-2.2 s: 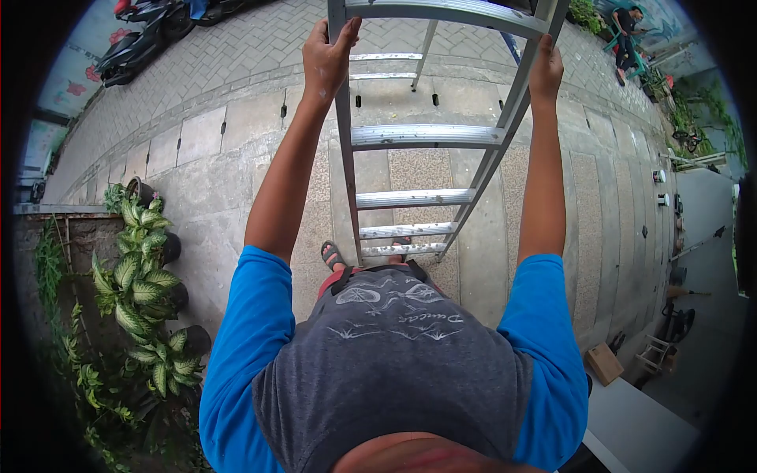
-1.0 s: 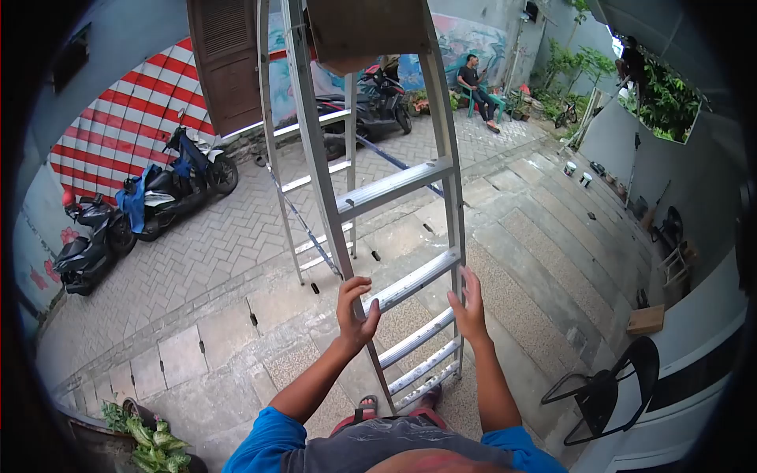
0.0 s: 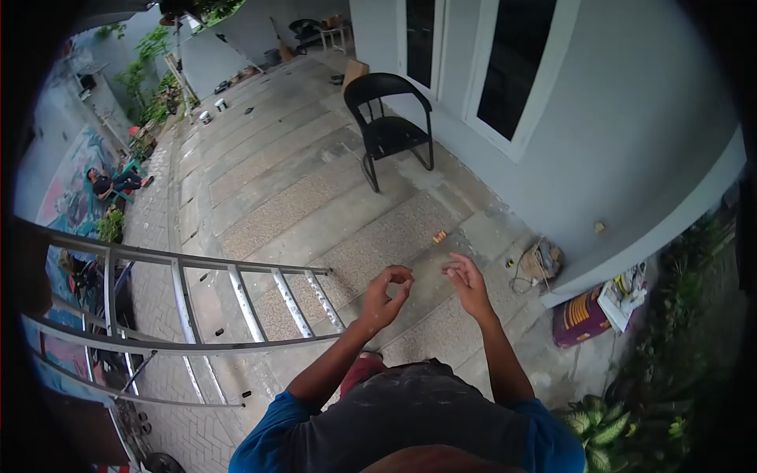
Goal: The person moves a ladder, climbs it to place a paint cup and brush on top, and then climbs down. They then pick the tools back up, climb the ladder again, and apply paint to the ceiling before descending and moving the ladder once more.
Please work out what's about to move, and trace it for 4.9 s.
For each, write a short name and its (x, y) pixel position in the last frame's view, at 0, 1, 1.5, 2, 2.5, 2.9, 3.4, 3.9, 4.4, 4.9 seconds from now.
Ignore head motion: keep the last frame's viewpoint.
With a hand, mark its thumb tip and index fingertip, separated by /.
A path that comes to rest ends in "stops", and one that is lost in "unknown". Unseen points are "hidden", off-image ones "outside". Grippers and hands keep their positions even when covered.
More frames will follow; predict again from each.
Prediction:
white paint cup: (625, 292) (625, 292) (625, 292) (635, 300) (639, 298) (635, 295) (606, 228) (504, 156) (398, 120) (321, 134)
purple-handled paintbrush: hidden (637, 296) (637, 296) (633, 299) (636, 299) (632, 298) (601, 233) (506, 156) (395, 113) (316, 126)
left hand: (409, 284)/(407, 273) (565, 270)/(570, 264) (607, 275)/(611, 271) (624, 285)/(626, 282) (625, 284)/(628, 281) (618, 269)/(620, 265) (563, 223)/(563, 217) (464, 175)/(460, 170) (374, 144)/(367, 145) (300, 162)/(293, 163)
right hand: (448, 273)/(449, 256) (575, 301)/(582, 297) (627, 318)/(628, 321) (619, 308)/(632, 313) (625, 301)/(634, 306) (620, 301)/(631, 303) (590, 240)/(601, 233) (501, 175)/(503, 155) (407, 132)/(394, 111) (333, 144)/(315, 129)

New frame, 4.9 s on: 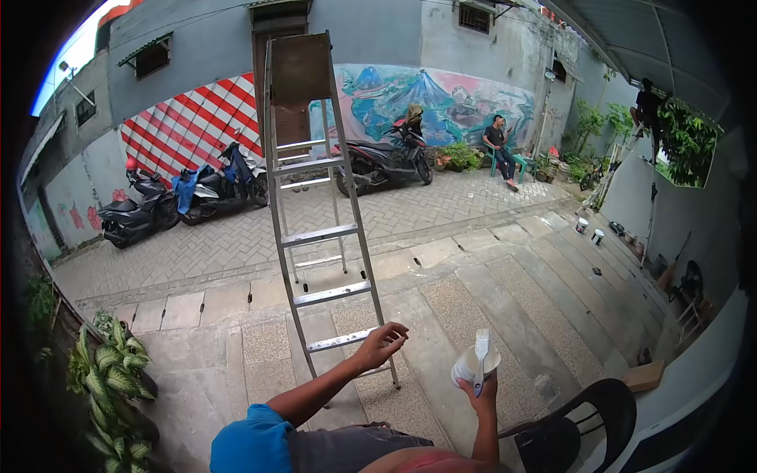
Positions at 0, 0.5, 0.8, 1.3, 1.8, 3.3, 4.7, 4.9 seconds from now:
white paint cup: (475, 367) (457, 305) (441, 285) (399, 267) (369, 249) (378, 159) (357, 96) (356, 75)
purple-handled paintbrush: (480, 358) (460, 297) (441, 276) (399, 259) (372, 241) (383, 150) (362, 88) (361, 68)
left hand: (403, 341)/(406, 332) (403, 293)/(402, 284) (384, 287)/(381, 281) (321, 262)/(318, 255) (289, 205)/(285, 195) (300, 179)/(294, 173) (302, 189)/(297, 182) (306, 189)/(298, 184)
right hand: (457, 383)/(483, 358) (446, 326)/(461, 299) (433, 306)/(440, 281) (395, 291)/(400, 268) (365, 270)/(372, 250) (375, 170)/(381, 161) (351, 105)/(360, 100) (349, 84)/(359, 81)

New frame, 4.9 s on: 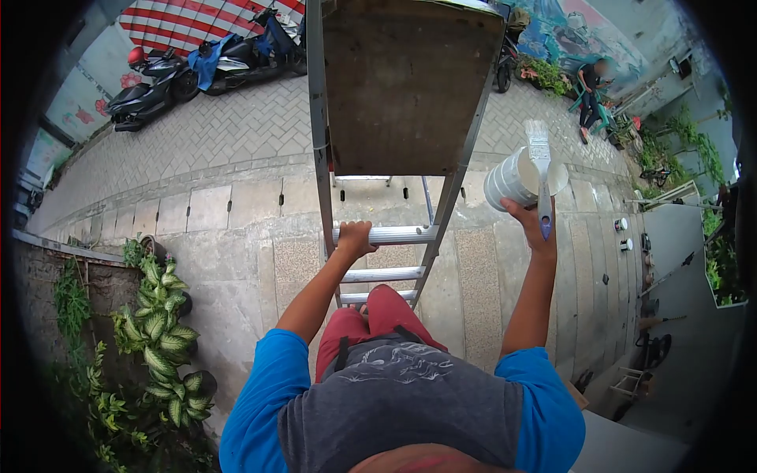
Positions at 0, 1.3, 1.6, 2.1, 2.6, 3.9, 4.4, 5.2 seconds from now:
white paint cup: (524, 179) (544, 143) (549, 142) (561, 115) (574, 80) outside outside outside
purple-handled paintbrush: (541, 171) (566, 133) (571, 132) (593, 100) (616, 62) outside outside outside
left hand: (377, 247)/(366, 232) (329, 100)/(315, 109) (327, 97)/(314, 107) (321, 99)/(309, 109) (327, 99)/(313, 111) (343, 113)/(324, 113) (340, 110)/(324, 108) (338, 115)/(323, 115)
right hand: (503, 202)/(522, 173) (528, 167)/(538, 138) (536, 164)/(545, 136) unknown

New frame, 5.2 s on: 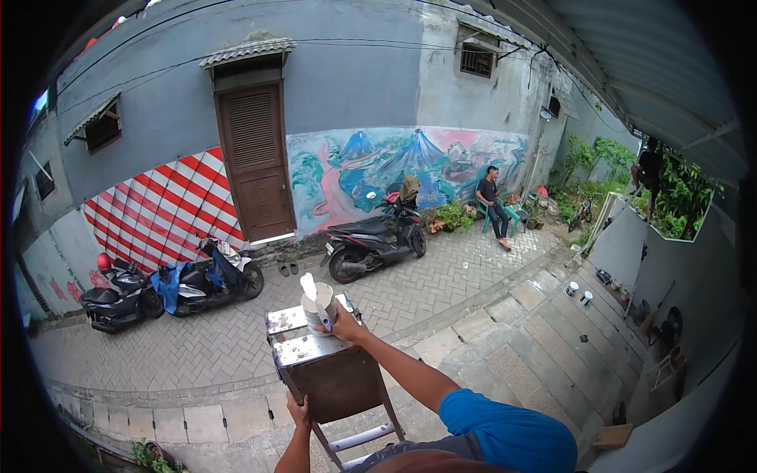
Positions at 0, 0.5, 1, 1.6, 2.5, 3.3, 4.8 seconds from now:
white paint cup: (319, 309) (319, 307) (320, 307) (320, 309) (321, 309) (322, 323) (326, 326)
left hand: (308, 393)/(299, 391) (297, 390)/(296, 387) (298, 388)/(295, 386) (299, 390)/(297, 390) (328, 339)/(307, 303) (335, 342)/(314, 310) (339, 347)/(313, 314)
right hand: (314, 329)/(324, 300) (314, 328)/(322, 301) (314, 327)/(324, 300) (314, 329)/(320, 299) (317, 332)/(322, 302) (328, 337)/(314, 324) (322, 314)/(328, 304)

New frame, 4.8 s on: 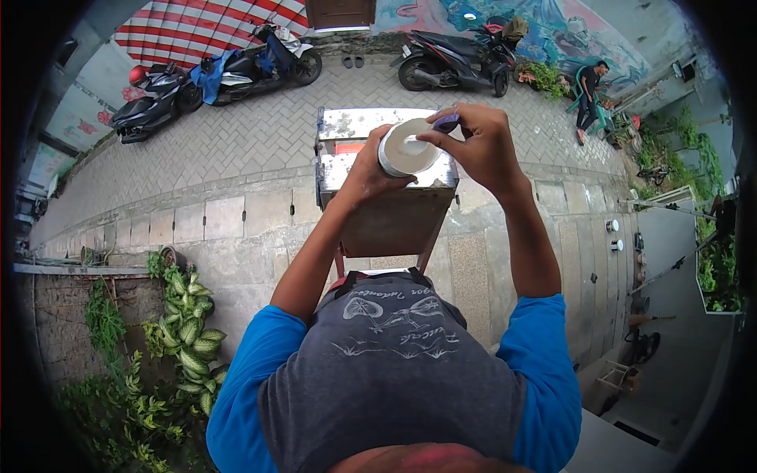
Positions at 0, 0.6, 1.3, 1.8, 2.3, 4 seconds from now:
white paint cup: (407, 149) (411, 143) (477, 119) (475, 115) stops
purple-handled paintbrush: (431, 130) (445, 130) (533, 122) (618, 82) hidden hidden
left hand: (414, 182)/(394, 126) (418, 178)/(400, 124) (476, 155)/(478, 101) (478, 151)/(474, 103) (473, 148)/(469, 102) (473, 145)/(468, 101)
right hand: (423, 140)/(435, 126) (441, 128)/(455, 124) (565, 120)/(559, 121) (645, 93)/(633, 89) unknown

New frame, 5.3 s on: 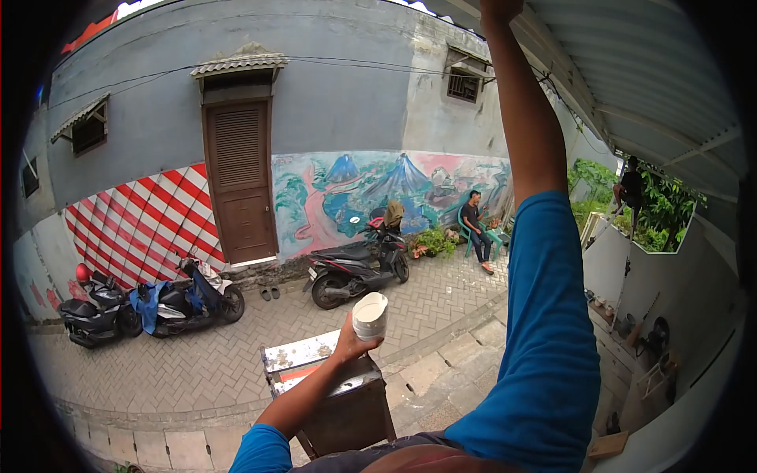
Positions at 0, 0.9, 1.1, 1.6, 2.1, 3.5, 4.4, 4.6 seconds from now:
white paint cup: (370, 317) (363, 312) (363, 311) (361, 312) (361, 314) (384, 324) (386, 332) (387, 331)
purple-handled paintbrush: hidden (404, 329) (391, 338) (388, 345) (386, 347) (457, 283) (395, 321) (399, 316)
left hand: (382, 339)/(365, 309) (378, 334)/(357, 306) (377, 333)/(357, 306) (376, 333)/(355, 308) (375, 333)/(352, 306) (389, 346)/(374, 311) (393, 353)/(382, 314) (392, 352)/(381, 314)
right hand: outside (410, 330)/(416, 322) (391, 338)/(395, 331) (391, 346)/(393, 340) (389, 346)/(392, 341) (485, 278)/(476, 276) (391, 328)/(394, 319) (395, 320)/(399, 313)

